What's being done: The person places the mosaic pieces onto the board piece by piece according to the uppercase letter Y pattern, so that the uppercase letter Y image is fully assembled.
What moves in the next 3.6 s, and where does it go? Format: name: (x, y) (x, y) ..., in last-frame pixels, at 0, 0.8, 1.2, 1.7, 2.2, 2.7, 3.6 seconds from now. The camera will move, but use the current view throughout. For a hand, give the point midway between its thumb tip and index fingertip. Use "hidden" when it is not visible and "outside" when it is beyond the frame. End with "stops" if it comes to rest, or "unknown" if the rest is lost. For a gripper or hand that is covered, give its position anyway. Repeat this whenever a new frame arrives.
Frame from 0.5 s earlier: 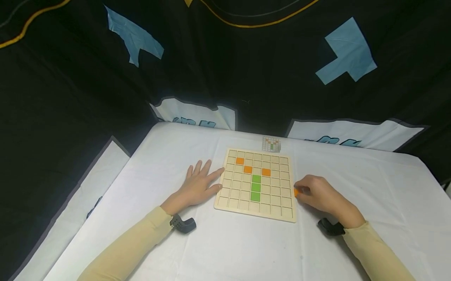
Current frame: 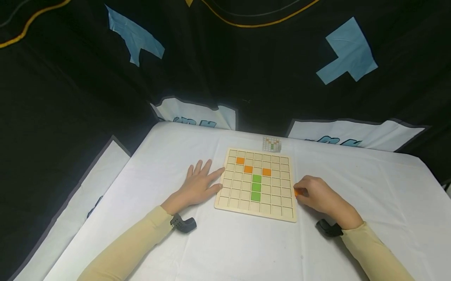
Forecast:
orange square mosaic tile: (297, 192) (298, 188) (294, 179) (283, 170) (277, 167) stops
right hand: (289, 192) (292, 189) (288, 179) (278, 173) (272, 170) stops

